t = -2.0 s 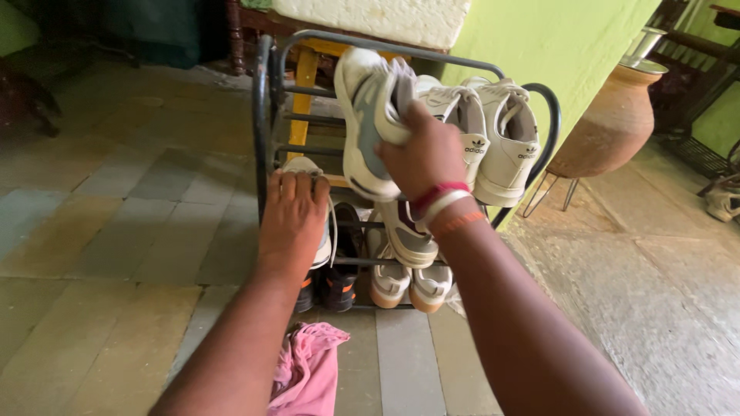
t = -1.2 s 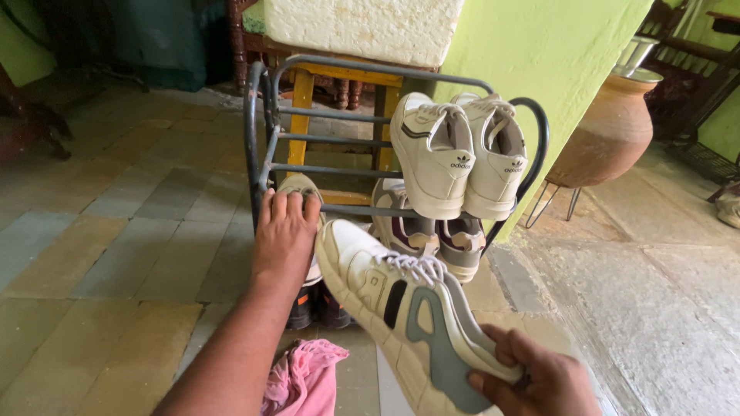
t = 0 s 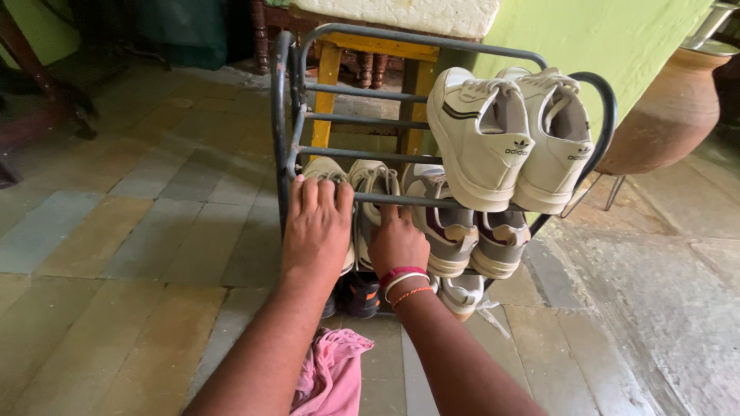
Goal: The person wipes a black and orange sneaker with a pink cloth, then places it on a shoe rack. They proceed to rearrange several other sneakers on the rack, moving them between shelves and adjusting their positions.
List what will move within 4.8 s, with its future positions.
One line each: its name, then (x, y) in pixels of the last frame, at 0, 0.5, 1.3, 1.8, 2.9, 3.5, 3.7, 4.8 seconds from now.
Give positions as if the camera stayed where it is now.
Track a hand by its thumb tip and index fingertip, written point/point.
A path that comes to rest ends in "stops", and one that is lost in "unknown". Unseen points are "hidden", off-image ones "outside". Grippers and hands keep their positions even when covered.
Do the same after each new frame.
white and blue-gray sneaker: (370, 214) (376, 215) (392, 238) stops
white Adidas sneaker: (479, 136) (479, 136) (479, 136) (479, 136) (318, 123) (335, 121) (341, 121) (342, 141)
white Adidas sneaker: (553, 139) (553, 139) (553, 139) (553, 139) (553, 139) (553, 139) (553, 139) (434, 126)
left hand: (340, 209)/(339, 187) (335, 210)/(338, 187) (338, 208)/(340, 187) (332, 224)/(339, 188) (352, 253)/(343, 179) (319, 244)/(314, 216) (288, 205)/(268, 185) (348, 182)/(315, 136)
right hand: (374, 228)/(387, 205) (381, 233)/(388, 212) (437, 267)/(458, 218) (480, 241)/(482, 223) (372, 127)/(372, 120) (363, 144)/(373, 132) (373, 159)/(381, 113) (437, 170)/(465, 135)

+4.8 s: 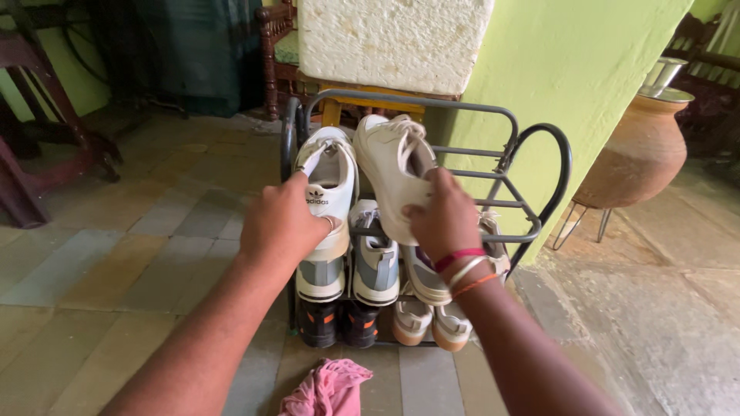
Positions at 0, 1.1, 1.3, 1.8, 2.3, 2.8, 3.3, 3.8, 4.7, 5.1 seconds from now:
white Adidas sneaker: (325, 187) (319, 189) (316, 183) (322, 166) stops
white Adidas sneaker: (397, 173) (381, 187) (381, 180) (385, 168) (380, 168) (380, 164) (377, 169) stops
left hand: (331, 219)/(305, 183) (332, 217)/(306, 186) (334, 214)/(306, 193) (326, 203)/(305, 178) (326, 197)/(284, 155) (329, 205)/(285, 173) (334, 225)/(273, 170) (333, 225)/(286, 176) stops
right hand: (406, 208)/(427, 179) (384, 220)/(402, 185) (389, 217)/(410, 182) (389, 204)/(409, 174) (369, 215)/(418, 156) (376, 218)/(415, 176) (369, 230)/(408, 177) (369, 245)/(399, 179) (372, 252)/(401, 180) (373, 252)/(401, 180)

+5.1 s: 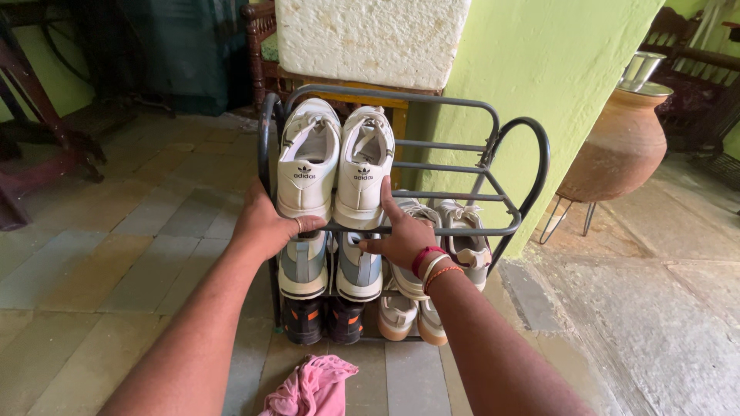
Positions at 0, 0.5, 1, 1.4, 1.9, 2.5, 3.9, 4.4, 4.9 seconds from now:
white, gray and maroon sneaker: (465, 243) (465, 243) (465, 243) (465, 243) (465, 243) (476, 255) (499, 175) (495, 174) (513, 170)
left hand: (320, 224)/(271, 175) (317, 231)/(272, 178) (318, 231)/(269, 176) (316, 225)/(259, 180) (368, 292)/(367, 255) (417, 277)/(417, 214) (423, 283)/(419, 218) (420, 279)/(419, 220) (413, 274)/(419, 217)
right hand: (362, 249)/(390, 176) (353, 234)/(393, 176) (345, 219)/(375, 202) (350, 237)/(375, 194) (458, 284)/(485, 240) (469, 283)/(487, 262) (498, 211)/(522, 184) (502, 205)/(528, 174) (417, 284)/(435, 244)

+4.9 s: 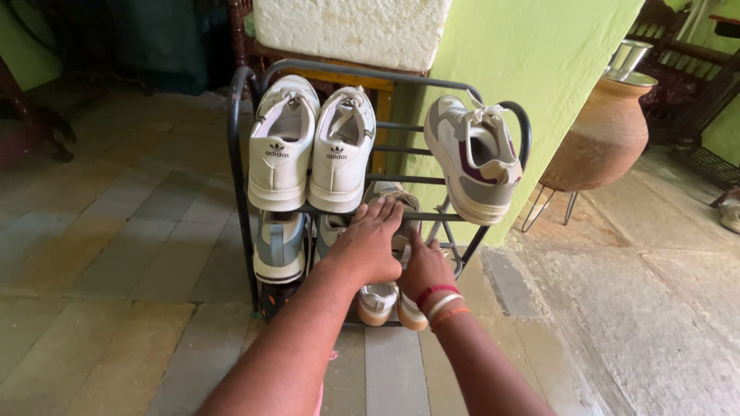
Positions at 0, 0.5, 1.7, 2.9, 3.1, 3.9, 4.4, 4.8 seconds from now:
white, gray and maroon sneaker: (399, 222) (424, 283) (418, 147) (414, 148) (414, 146) (417, 183) (410, 164) (407, 161)
left hand: (388, 258)/(396, 201) (388, 251)/(392, 197) (382, 246)/(392, 211) (333, 176)/(335, 150) (335, 179)/(328, 150) stops
right hand: (394, 268)/(413, 229) (454, 312)/(462, 277) (425, 180)/(454, 147) (408, 166)/(434, 164) (410, 175)/(435, 173) (438, 198)/(456, 193) (418, 181)/(440, 181) (405, 196)/(435, 152)

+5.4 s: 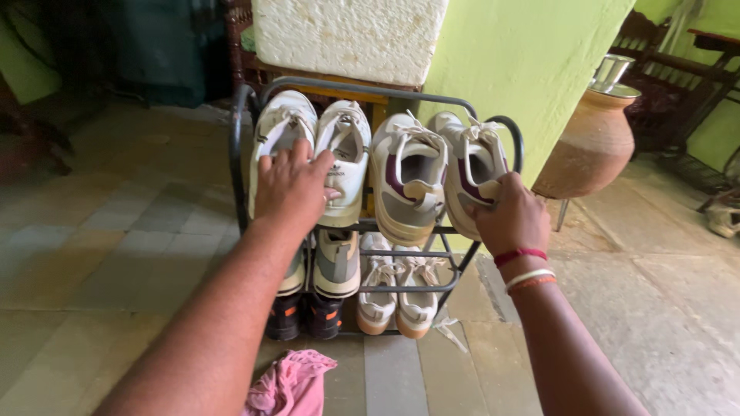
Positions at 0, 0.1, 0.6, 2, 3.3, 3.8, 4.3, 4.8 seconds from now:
white and blue-gray sneaker: (294, 272) (294, 272) (294, 272) (294, 272) (294, 272) (294, 272) (294, 272) (300, 249)
white, gray and maroon sneaker: (472, 171) (469, 177) (475, 175) (562, 330) (453, 233) (445, 232) (446, 240) (444, 242)
white, gray and maroon sneaker: (407, 178) (407, 178) (407, 178) (418, 326) (399, 235) (392, 231) (394, 244) (394, 244)
left hand: (335, 192)/(326, 158) (335, 191)/(326, 158) (374, 205)/(360, 159) (377, 398)/(378, 379) (414, 280)/(393, 244) (406, 275)/(387, 243) (368, 282)/(363, 257) (317, 305)/(308, 252)
right hand: (466, 205)/(493, 191) (464, 208)/(494, 194) (468, 207)/(496, 186) (599, 397)/(638, 377) (445, 266)/(462, 252) (442, 269)/(458, 255) (453, 279)/(458, 234) (443, 287)/(458, 232)

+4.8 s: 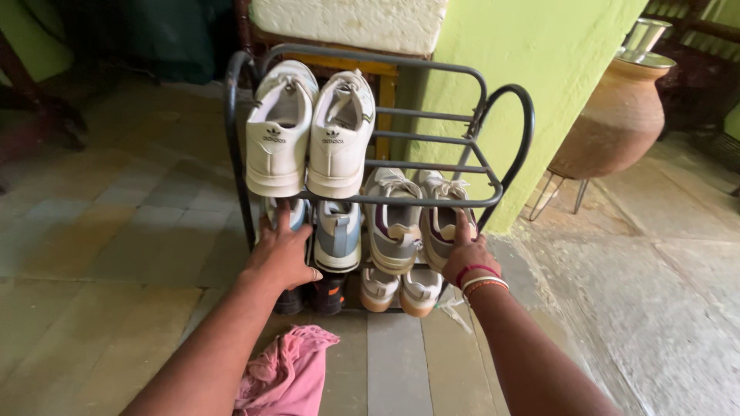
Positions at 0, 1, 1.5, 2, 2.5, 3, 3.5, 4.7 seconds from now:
white and blue-gray sneaker: (336, 233) (336, 233) (331, 239) (368, 319) (522, 256) (493, 179) (498, 168) (486, 164)
white and blue-gray sneaker: (286, 222) (275, 226) (280, 230) (285, 232) (309, 316) (433, 325) (446, 175) (413, 149)
white, gray and maroon sneaker: (445, 217) (449, 238) stops
left hand: (316, 280)/(307, 227) (298, 290)/(302, 243) (308, 285)/(299, 243) (279, 245)/(292, 229) (295, 351)/(296, 323) (498, 407)/(495, 366) (447, 227)/(472, 200) (419, 158)/(432, 149)
right hand: (445, 264)/(462, 208) (415, 251)/(436, 231) (331, 258)/(348, 227) (398, 333)/(404, 290) (603, 300)/(620, 274) (530, 201)/(555, 182) (516, 187)/(537, 172) (511, 189)/(527, 174)

